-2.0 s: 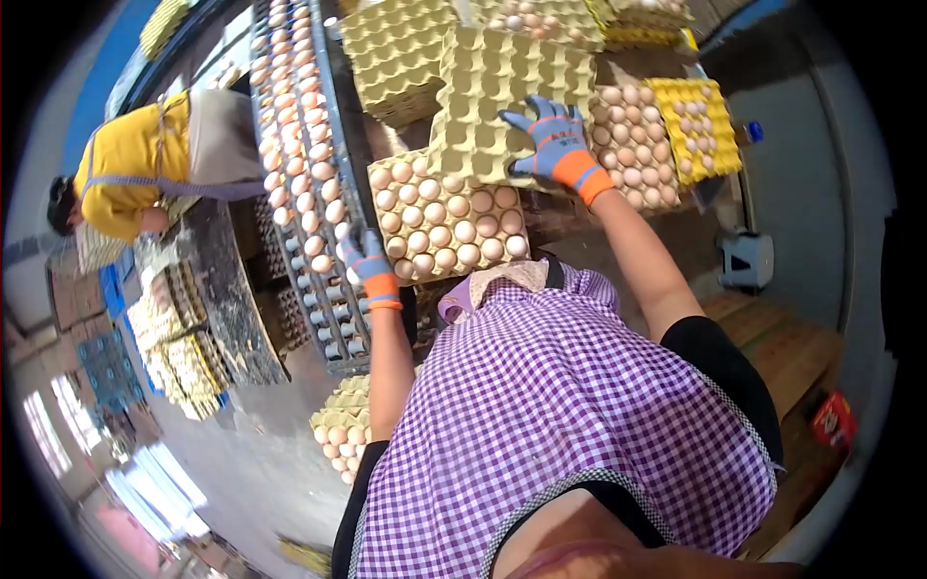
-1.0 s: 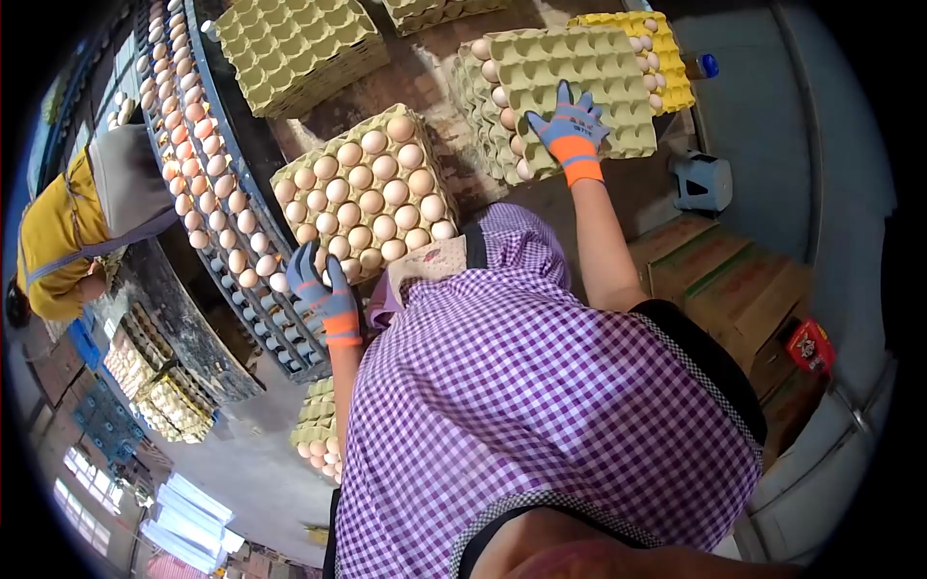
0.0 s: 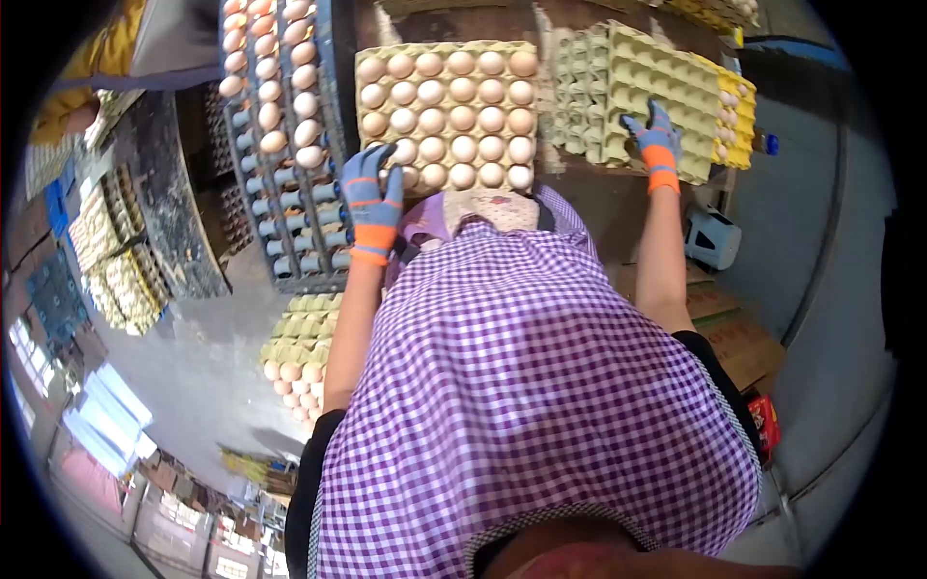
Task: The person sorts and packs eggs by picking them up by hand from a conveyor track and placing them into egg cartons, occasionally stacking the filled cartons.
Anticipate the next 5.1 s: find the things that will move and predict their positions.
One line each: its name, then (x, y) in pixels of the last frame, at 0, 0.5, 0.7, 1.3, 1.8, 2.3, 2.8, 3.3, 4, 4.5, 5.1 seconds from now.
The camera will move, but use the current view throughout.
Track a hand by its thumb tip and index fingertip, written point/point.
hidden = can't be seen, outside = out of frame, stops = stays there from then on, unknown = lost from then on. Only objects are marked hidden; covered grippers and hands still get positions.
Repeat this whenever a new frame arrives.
handful of eggs: hidden hidden (379, 71) (366, 97) (305, 183) (303, 185) (419, 144) (449, 114) (448, 103) (421, 62) (356, 70)
handful of eggs: hidden hidden hidden (526, 65) (370, 123) (398, 147) (505, 144) (478, 116) (497, 150) (458, 59) hidden
left hand: (398, 169)/(391, 149) (372, 74)/(363, 41) (373, 78)/(373, 50) (364, 83)/(357, 66) (272, 179)/(272, 175) (285, 182)/(298, 160) (437, 172)/(434, 144) (458, 133)/(462, 105) (456, 127)/(453, 111) (434, 67)/(431, 42) (346, 66)/(360, 60)
right hand: (624, 118)/(652, 101) (412, 70)/(408, 38) (402, 75)/(398, 48) (518, 68)/(530, 44) (367, 138)/(361, 108) (394, 166)/(382, 159) (501, 164)/(504, 147) (479, 156)/(487, 139) (506, 153)/(491, 138) (464, 55)/(457, 44) (454, 56)/(454, 50)

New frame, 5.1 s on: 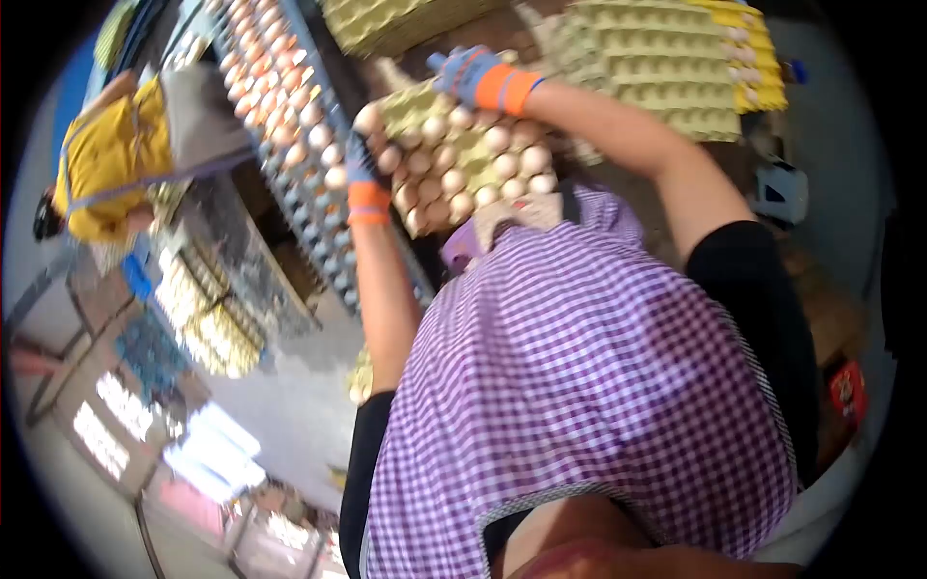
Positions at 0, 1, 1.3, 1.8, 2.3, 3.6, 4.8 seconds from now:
handful of eggs: (371, 124) (557, 74) (621, 70) (602, 73) stops
handful of eggs: hidden hidden hidden hidden (371, 158) (305, 216) hidden
handful of eggs: hidden hidden hidden hidden (411, 139) (301, 189) hidden
left hand: (357, 128)/(369, 116) (640, 55)/(624, 15) (620, 100)/(625, 64) (378, 160)/(371, 133) (369, 142)/(369, 125) (310, 216)/(297, 222) (351, 206)/(349, 193)
right hand: (447, 88)/(447, 82) (698, 62)/(709, 50) (639, 63)/(643, 49) (457, 109)/(440, 85) (414, 149)/(415, 129) (301, 200)/(284, 182) (416, 154)/(410, 141)

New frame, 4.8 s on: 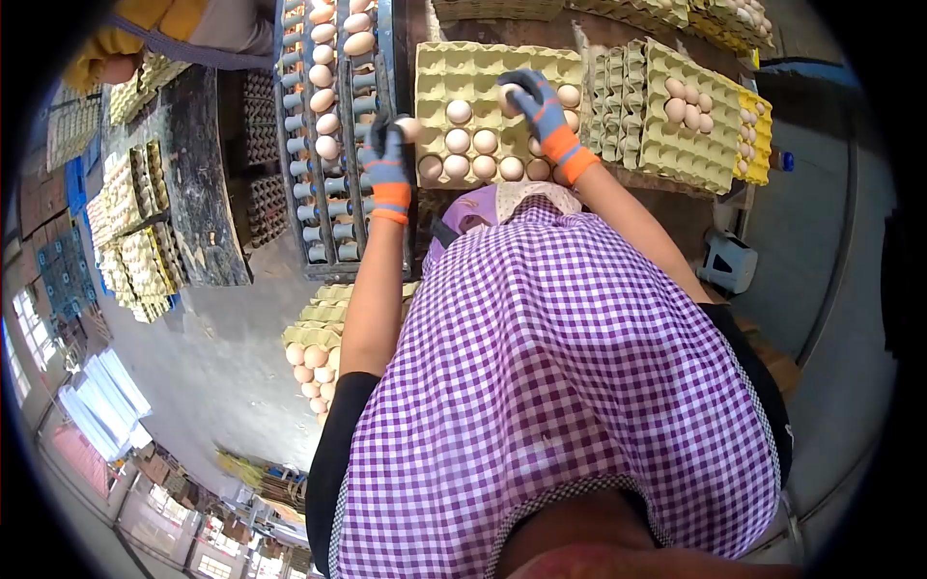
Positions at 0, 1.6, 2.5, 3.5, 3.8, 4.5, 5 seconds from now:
handful of eggs: (407, 130) (423, 173) hidden hidden hidden hidden hidden
handful of eggs: (511, 98) (485, 138) hidden hidden hidden hidden hidden
handful of eggs: hidden hidden hidden (481, 163) (493, 145) (521, 103) (540, 139)
handful of eggs: hidden hidden hidden (538, 89) (541, 87) (579, 91) (567, 108)
left hand: (392, 125)/(387, 114) (437, 169)/(424, 155) unknown
right hand: (505, 93)/(500, 79) (491, 148)/(482, 128) unknown

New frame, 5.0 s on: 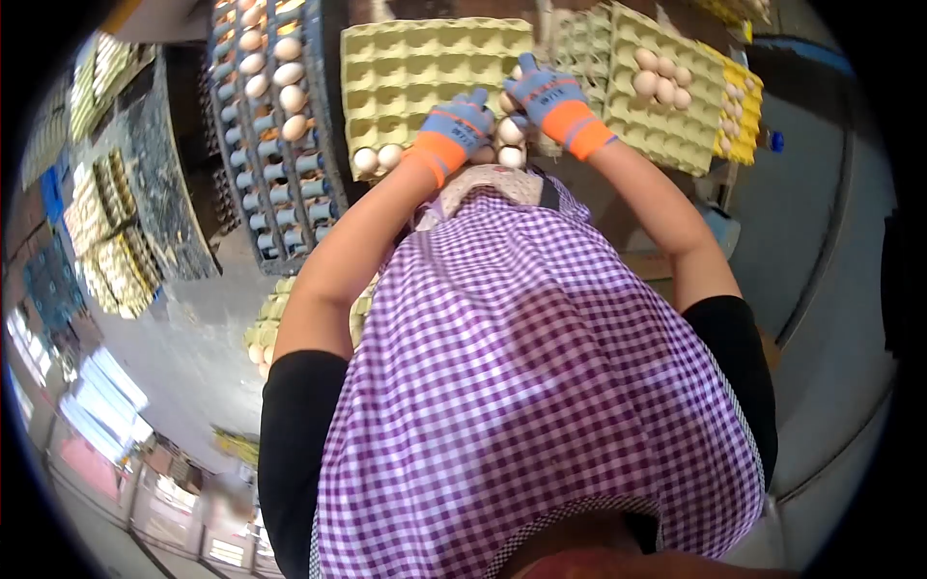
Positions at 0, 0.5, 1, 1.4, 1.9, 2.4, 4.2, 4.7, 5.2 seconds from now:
handful of eggs: (484, 122) (268, 159) (266, 188) (266, 188) (266, 188) (266, 188) hidden hidden hidden
handful of eggs: (514, 87) (267, 135) (245, 141) hidden hidden hidden hidden hidden hidden
handful of eggs: hidden hidden hidden (375, 165) (424, 159) (466, 152) (232, 137) (231, 140) (245, 158)
handful of eggs: hidden hidden hidden (387, 161) (445, 157) (540, 124) (215, 109) (223, 99) (247, 52)
left hand: (484, 135)/(477, 122) (269, 159)/(266, 164) (281, 178)/(251, 178) (368, 175)/(375, 149) (414, 166)/(414, 147) (458, 165)/(464, 139) (237, 130)/(226, 134) (238, 138)/(222, 144) (254, 156)/(235, 157)
right hand: (519, 111)/(516, 88) (285, 142)/(261, 117) (262, 122)/(242, 117) (390, 172)/(381, 143) (447, 170)/(454, 142) (533, 137)/(530, 110) (210, 113)/(202, 112) (224, 106)/(212, 97) (252, 59)/(233, 45)

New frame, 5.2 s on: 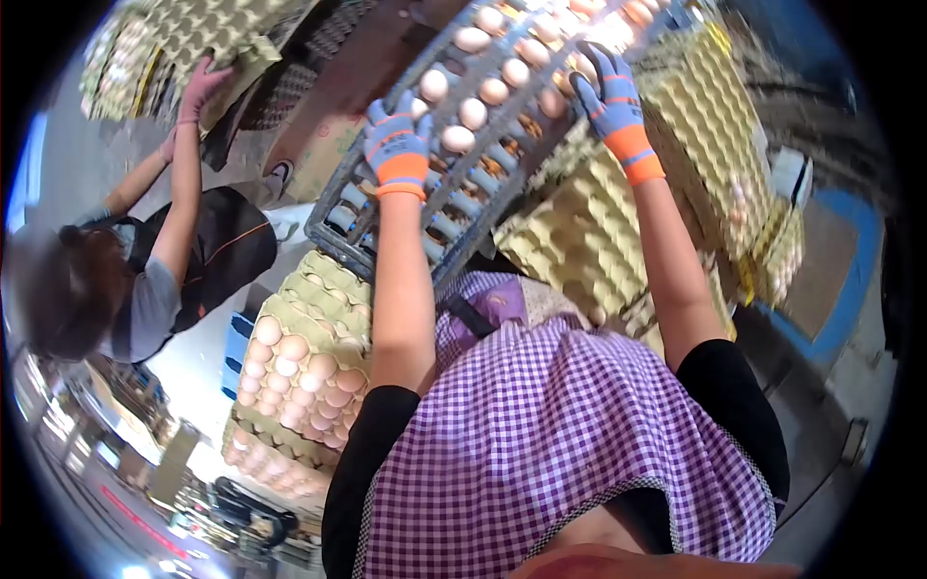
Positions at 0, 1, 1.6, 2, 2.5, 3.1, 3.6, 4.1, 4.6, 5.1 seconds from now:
green cardboard egg tray: (582, 239) (582, 239) (593, 238) (731, 243) (672, 140) hidden hidden hidden hidden hidden
handful of eggs: hidden hidden hidden hidden hidden (570, 157) (573, 156) (609, 197) (604, 225) (656, 295)
handful of eggs: hidden hidden hidden hidden hidden (604, 181) (634, 202) (648, 218) (662, 248) (661, 331)
left hand: (429, 119)/(404, 96) (602, 275)/(606, 249) (569, 202)/(561, 166) (697, 270)/(704, 237) (569, 246)/(566, 233) (601, 179)/(619, 163) (612, 173)/(621, 157) (633, 232)/(651, 211) (659, 268)/(652, 257) (665, 346)/(682, 329)
right hand: (577, 79)/(582, 48) (641, 285)/(647, 271) (570, 285)/(604, 249) (653, 316)/(723, 283) (703, 183)/(719, 152) (612, 195)/(628, 169) (656, 219)/(654, 198) (648, 236)/(655, 217) (664, 276)/(679, 261) (665, 344)/(680, 341)

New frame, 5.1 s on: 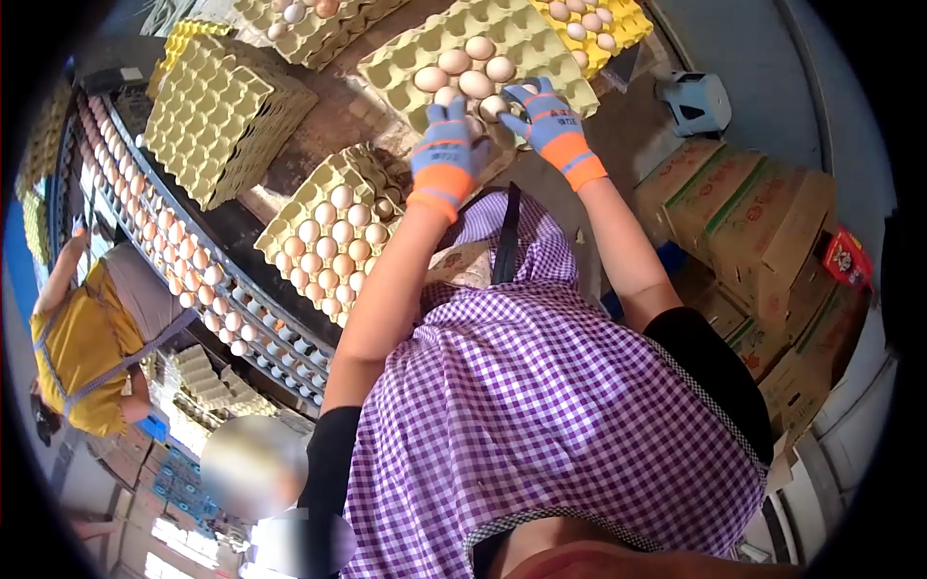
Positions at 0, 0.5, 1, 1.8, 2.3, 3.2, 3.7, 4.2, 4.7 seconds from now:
handful of eggs: (452, 104) (444, 110) (450, 134) stops
handful of eggs: hidden hidden (275, 289) (294, 298) (329, 270) (293, 358) (289, 354) hidden hidden
handful of eggs: hidden hidden (314, 230) (329, 228) (379, 244) (376, 263) (363, 282) (385, 276) (458, 211)
handful of eggs: hidden hidden hidden hidden hidden hidden (333, 311) (308, 277) (354, 249)
left hand: (485, 141)/(461, 105) (442, 148)/(413, 119) (304, 279)/(283, 269) (298, 301)/(293, 292) (350, 274)/(336, 261) (300, 341)/(293, 340) (342, 310)/(329, 303) (314, 277)/(302, 280) (358, 264)/(350, 236)
right hand: (504, 121)/(510, 84) (501, 48)/(502, 31) (323, 235)/(302, 222) (338, 236)/(335, 229) (361, 230)/(350, 224) (366, 256)/(357, 255) (376, 292)/(372, 290) (389, 283)/(383, 263) (458, 216)/(464, 189)

